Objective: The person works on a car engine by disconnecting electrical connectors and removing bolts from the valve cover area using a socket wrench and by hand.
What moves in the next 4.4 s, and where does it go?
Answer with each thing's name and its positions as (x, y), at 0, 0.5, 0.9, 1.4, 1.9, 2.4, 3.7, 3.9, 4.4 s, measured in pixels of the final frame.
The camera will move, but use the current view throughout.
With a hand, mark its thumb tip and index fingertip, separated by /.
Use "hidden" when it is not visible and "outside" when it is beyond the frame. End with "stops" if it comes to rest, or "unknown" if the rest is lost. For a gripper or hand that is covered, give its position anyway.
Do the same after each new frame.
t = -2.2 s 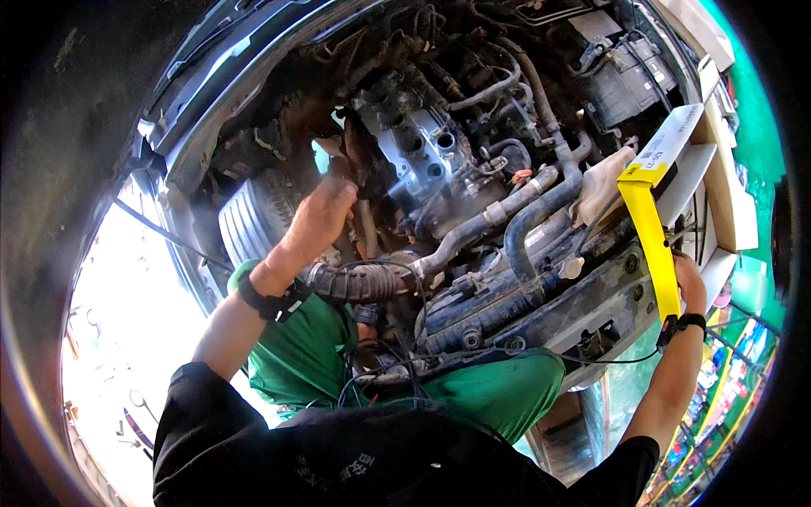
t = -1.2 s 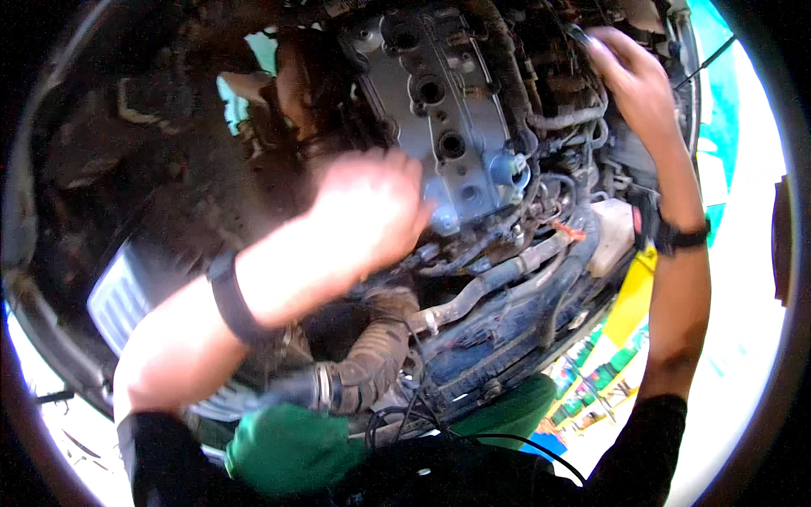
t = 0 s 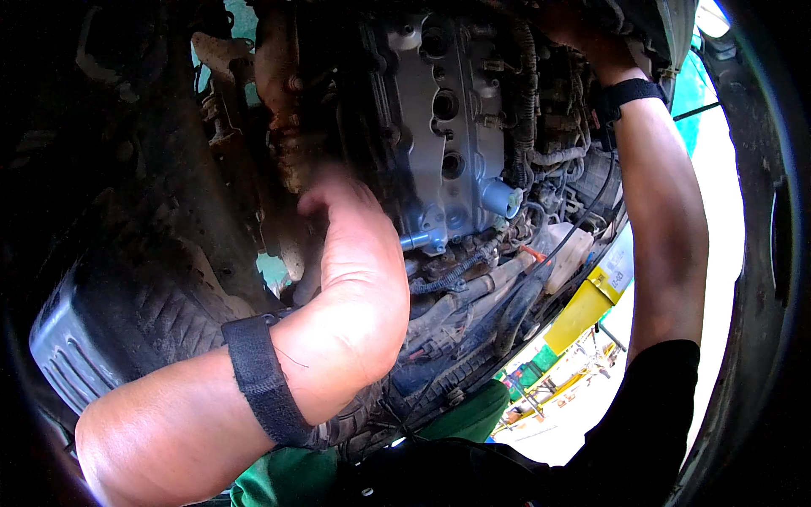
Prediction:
left hand: (329, 262)/(333, 223) (331, 266)/(340, 224) (330, 262)/(336, 219) (344, 267)/(346, 228) (334, 266)/(337, 224) (344, 261)/(336, 231) (335, 253)/(331, 218) (339, 243)/(333, 216) (340, 259)/(332, 229)

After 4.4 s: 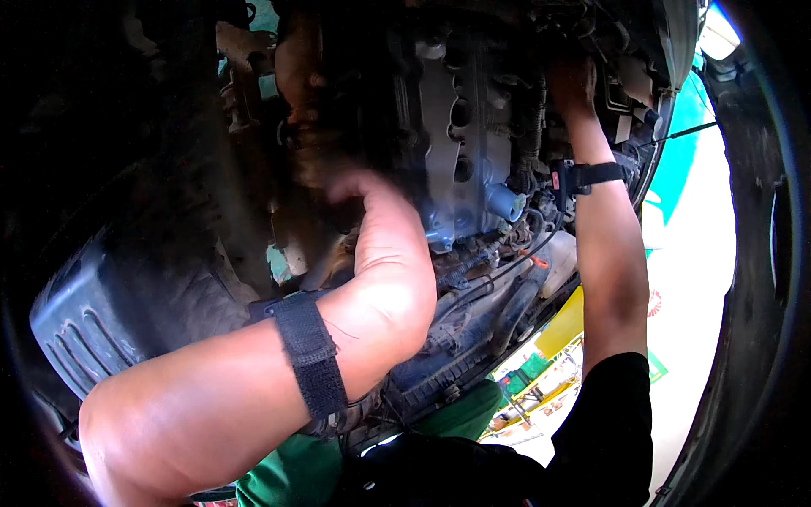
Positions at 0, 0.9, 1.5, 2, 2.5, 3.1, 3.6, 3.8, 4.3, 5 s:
left hand: (359, 250)/(351, 221) (367, 258)/(365, 223) (364, 266)/(366, 231) (371, 267)/(370, 231) (359, 255)/(363, 234) (358, 254)/(358, 231) (341, 257)/(347, 231) (351, 261)/(362, 236) (345, 260)/(352, 232) (353, 258)/(362, 234)
right hand: (545, 50)/(554, 41) (503, 30)/(526, 16) (495, 24)/(518, 7) (512, 30)/(530, 11) unknown

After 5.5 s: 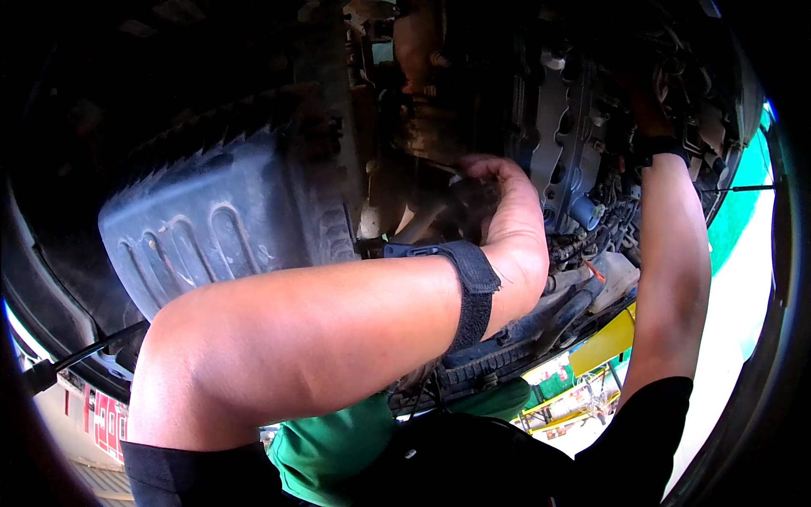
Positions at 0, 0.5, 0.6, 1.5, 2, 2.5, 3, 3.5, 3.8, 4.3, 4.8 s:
left hand: (452, 228)/(461, 208) (465, 232)/(470, 200) (462, 230)/(466, 205) (465, 232)/(463, 202) (474, 230)/(473, 199) (467, 221)/(463, 196) (468, 217)/(464, 189) (471, 216)/(466, 191) (461, 221)/(457, 196) (468, 224)/(466, 196) (466, 216)/(462, 188)

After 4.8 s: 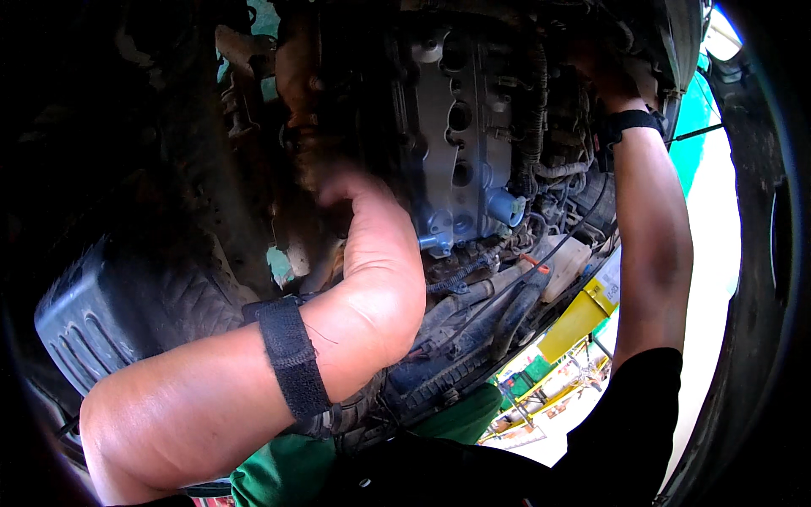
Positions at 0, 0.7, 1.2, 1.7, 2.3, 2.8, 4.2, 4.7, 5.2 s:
left hand: (357, 249)/(350, 219) (358, 251)/(353, 223) (350, 260)/(352, 229) (355, 254)/(352, 224) (340, 262)/(346, 221) (352, 255)/(356, 216) (356, 264)/(352, 235) (361, 255)/(357, 226) (362, 265)/(361, 233)
right hand: (557, 32)/(553, 14) (553, 39)/(556, 26) (550, 41)/(552, 27) (548, 48)/(557, 34) (538, 42)/(548, 28) (546, 34)/(552, 21) (517, 36)/(532, 22) (502, 36)/(526, 25) (505, 37)/(524, 31)

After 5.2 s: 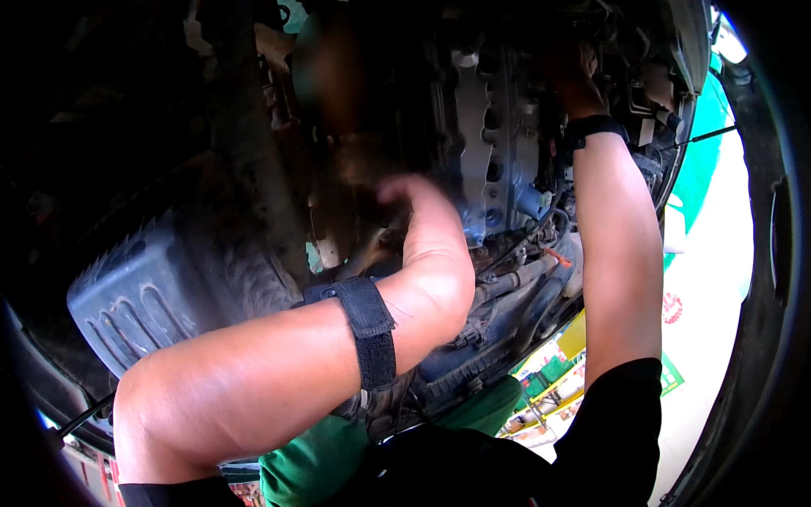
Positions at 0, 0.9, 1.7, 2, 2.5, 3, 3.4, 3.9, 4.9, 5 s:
left hand: (403, 253)/(402, 224) (401, 268)/(400, 236) (400, 276)/(401, 236) (394, 280)/(398, 240) (395, 277)/(399, 238) (399, 267)/(397, 234) (392, 274)/(402, 234) (386, 276)/(391, 229) (397, 255)/(398, 222) (398, 252)/(398, 222)
right hand: (531, 41)/(548, 35) (525, 31)/(540, 29) (526, 30)/(541, 26) (526, 33)/(541, 26) (526, 31)/(541, 22) (530, 40)/(545, 28) (525, 31)/(540, 19) (525, 28)/(540, 15) (551, 65)/(567, 45) (548, 77)/(566, 52)

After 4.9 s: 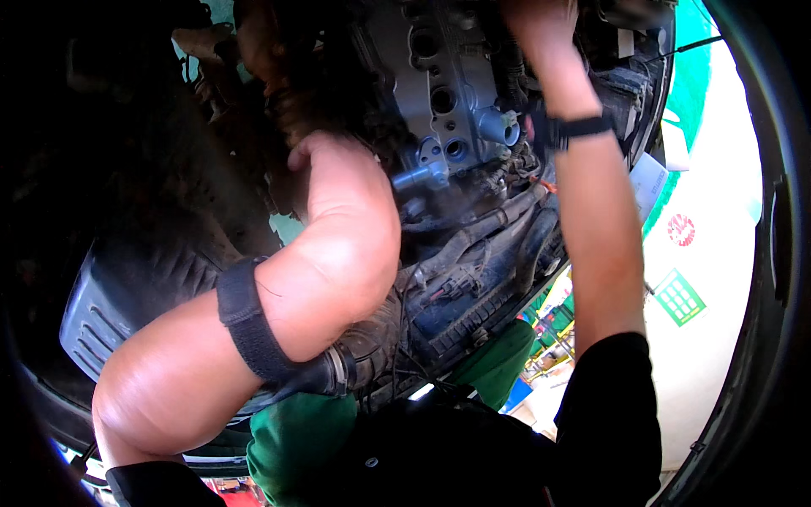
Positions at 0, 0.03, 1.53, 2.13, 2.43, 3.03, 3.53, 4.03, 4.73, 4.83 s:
corrugated wiring harness with connectors: hidden hidden (477, 33) (434, 5) (420, 2) outside outside (387, 4) outside outside
left hand: (344, 215)/(342, 179) (344, 210)/(342, 179) outside outside outside outside outside outside outside outside
right hand: outside outside (393, 65)/(413, 60) (372, 55)/(388, 56) (369, 55)/(382, 55) (371, 53)/(384, 51) (372, 46)/(377, 44) (378, 67)/(390, 62) (374, 57)/(384, 50) (372, 58)/(379, 48)

